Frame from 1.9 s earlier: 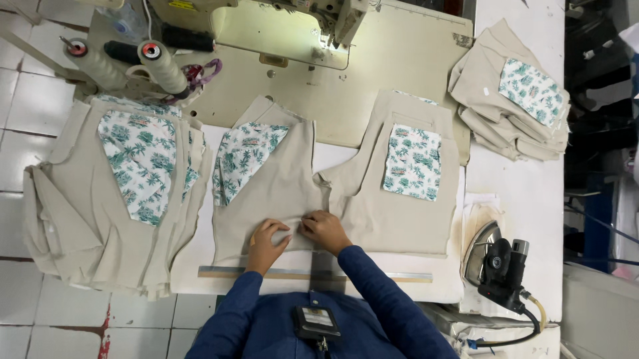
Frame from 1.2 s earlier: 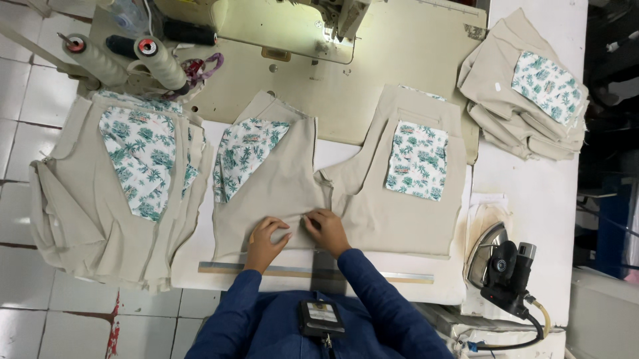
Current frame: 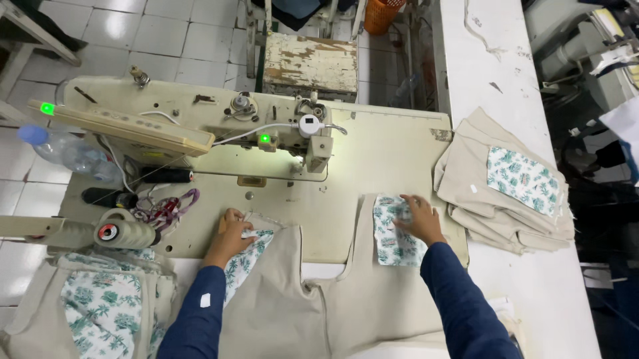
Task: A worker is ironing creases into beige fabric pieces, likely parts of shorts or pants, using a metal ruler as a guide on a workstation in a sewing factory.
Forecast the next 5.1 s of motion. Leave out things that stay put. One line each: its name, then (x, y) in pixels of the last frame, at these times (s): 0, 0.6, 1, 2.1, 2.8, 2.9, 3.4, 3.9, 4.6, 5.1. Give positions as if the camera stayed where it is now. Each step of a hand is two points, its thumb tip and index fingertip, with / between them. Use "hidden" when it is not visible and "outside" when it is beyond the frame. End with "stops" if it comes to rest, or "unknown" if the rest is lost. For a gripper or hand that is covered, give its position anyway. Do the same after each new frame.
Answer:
beige shorts with floral pockets: (324, 289) (299, 355) outside (315, 329) (302, 327) (304, 330) (314, 333) (342, 347) outside outside
black steam iron: outside outside outside outside (410, 332) (400, 302) outside outside stops
left hand: (259, 243)/(257, 235) (198, 353)/outside outside outside outside outside outside (366, 354)/(339, 313) (265, 342)/(261, 326) (273, 327)/(267, 315)
right hand: (395, 229)/(400, 199) outside/(364, 346) outside outside (401, 317)/(407, 322) (393, 282)/(402, 292) (472, 355)/outside outside outside outside

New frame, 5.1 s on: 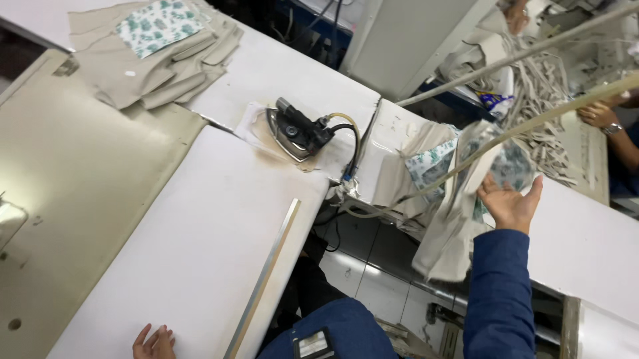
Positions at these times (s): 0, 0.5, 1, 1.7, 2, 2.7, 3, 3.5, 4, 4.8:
beige shorts with floral pockets: (469, 194) (375, 175) stops
beige shorts with floral pockets: hidden outside outside outside outside (187, 283) (100, 239) (157, 279) (174, 278) (174, 278)
long metal ruler: (264, 277) (264, 277) (264, 277) (264, 277) (264, 277) (264, 277) (264, 277) (264, 277) (252, 313) (214, 289)
left hand: (160, 331)/(149, 334) outside outside outside outside outside outside outside (248, 334)/(241, 336) (269, 252)/(257, 242)
right hand: (526, 180)/(507, 184) (335, 222)/(340, 222) outside outside outside (243, 151)/(246, 157) (164, 83)/(167, 98) (255, 187)/(273, 185) (281, 261)/(278, 254) (286, 202)/(280, 198)

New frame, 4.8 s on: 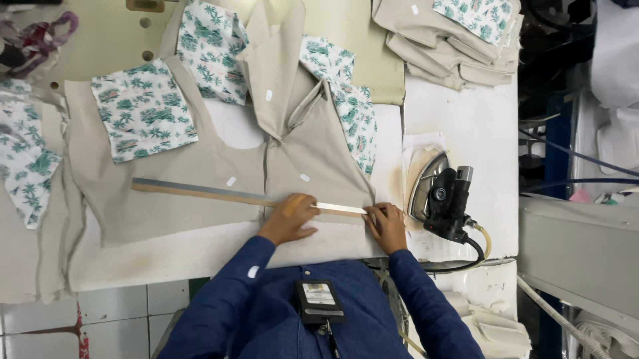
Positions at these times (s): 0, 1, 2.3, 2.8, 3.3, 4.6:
black steam iron: (439, 197) (439, 197) (385, 237) (342, 237) (313, 233) (242, 229)
left hand: (313, 233)/(317, 217) (345, 221)/(349, 222) (323, 224)/(317, 222) (298, 217)/(294, 215) (267, 220)/(267, 219) (224, 226)/(216, 226)
right hand: (366, 222)/(366, 214) (368, 224)/(367, 218) (366, 254)/(375, 248) (323, 247)/(337, 245) (304, 243)/(318, 237) (240, 253)/(262, 244)

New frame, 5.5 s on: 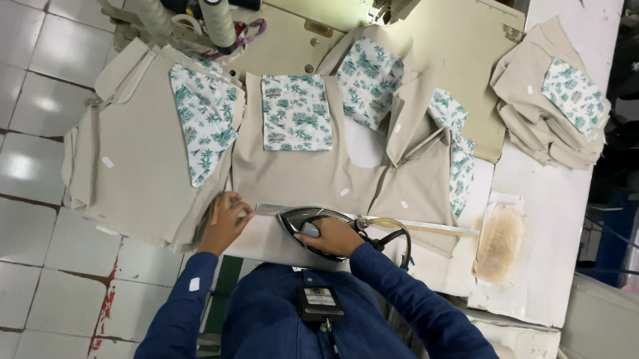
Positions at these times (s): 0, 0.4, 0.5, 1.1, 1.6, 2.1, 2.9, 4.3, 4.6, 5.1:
beige shorts with floral pockets: (364, 175) (364, 175) (364, 173) (364, 173) (364, 173) (364, 173) (350, 163) (444, 169) (357, 218) (362, 145)
black steam iron: (321, 231) (313, 230) (307, 229) (245, 214) (375, 245) (502, 272) (509, 260) stops
long metal ruler: (367, 220) (367, 220) (367, 220) (367, 220) (375, 217) (379, 218) (350, 240) stops
left hand: (254, 219)/(248, 219) (241, 216)/(236, 216) (240, 217)/(235, 217) (150, 233)/(145, 230) (318, 201)/(322, 194) (362, 225)/(361, 222) (282, 96)/(278, 70) (386, 131)/(376, 110) (259, 211)/(231, 220) (323, 150)/(309, 122)
right hand: (290, 240)/(308, 238) (286, 246)/(304, 238) (281, 244)/(298, 236) (205, 233)/(231, 229) (353, 232)/(362, 238) (526, 253)/(508, 275) (362, 143)/(355, 127) (536, 290)/(546, 268) (534, 296)/(533, 264) (441, 173)/(466, 155)

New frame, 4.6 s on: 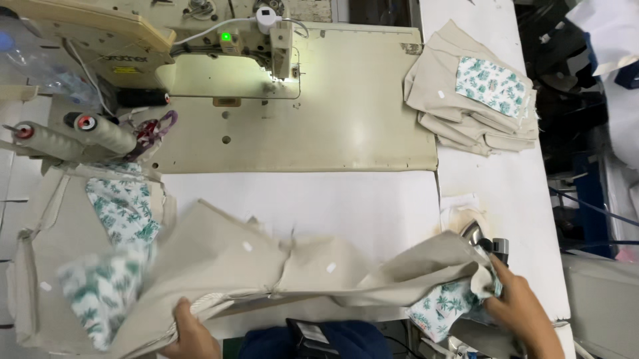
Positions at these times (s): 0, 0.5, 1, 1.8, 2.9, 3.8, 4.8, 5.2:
beige shorts with floral pockets: (290, 274) (297, 192) (301, 192) (297, 225) stops
black steam iron: (486, 251) (486, 251) (486, 251) (486, 251) (486, 251) (486, 251) (485, 263) (480, 264)
long metal ruler: (302, 292) (302, 292) (302, 292) (302, 292) (298, 277) (315, 267) (323, 268) (322, 264)
left hand: (183, 297)/(160, 313) (253, 211)/(232, 189) (230, 243)/(227, 249) (181, 285)/(182, 280) (277, 285)/(267, 281) (401, 285)/(402, 279) (400, 278)/(407, 278) (403, 275)/(407, 276)
right hand: (493, 306)/(487, 270) (380, 197)/(396, 174) (381, 232)/(394, 230) (419, 255)/(433, 253) (352, 274)/(350, 267) (411, 281)/(414, 268) (454, 256)/(462, 246) (496, 240)/(489, 255)

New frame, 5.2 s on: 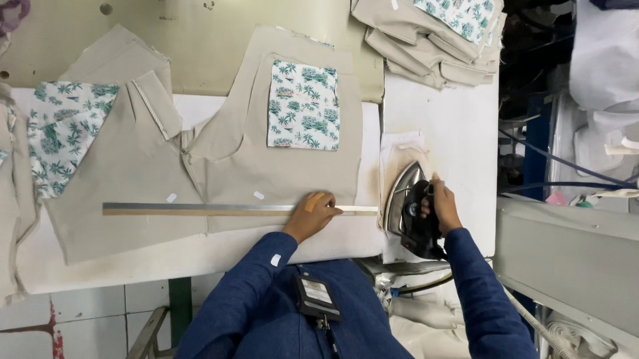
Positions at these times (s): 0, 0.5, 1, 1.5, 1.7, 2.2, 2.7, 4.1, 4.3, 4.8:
beige shorts with floral pockets: (208, 165) (208, 165) (208, 165) (208, 165) (208, 165) (208, 165) (208, 165) (197, 170) (194, 170) (181, 171)
black steam iron: (414, 211) (374, 234) (331, 243) (284, 244) (273, 244) (248, 241) (224, 242) (137, 254) (144, 254) (109, 259)
long metal ruler: (240, 209) (238, 212) (246, 213) (244, 218) (242, 220) (235, 219) (232, 220) stops
left hand: (334, 222)/(337, 223) (323, 226)/(323, 222) (275, 228)/(268, 225) (249, 229)/(243, 227) (228, 237)/(221, 233) (213, 231)/(208, 228) (182, 247)/(174, 237) (82, 258)/(80, 259) (79, 259)/(75, 261) (72, 261)/(64, 254)
right hand: (431, 186)/(423, 202) (355, 243)/(363, 241) (311, 253)/(326, 251) (262, 259)/(281, 252) (249, 255)/(269, 249) (221, 260)/(243, 251) (196, 261)/(220, 252) (108, 282)/(141, 264) (119, 287)/(147, 262) (81, 291)/(112, 265)

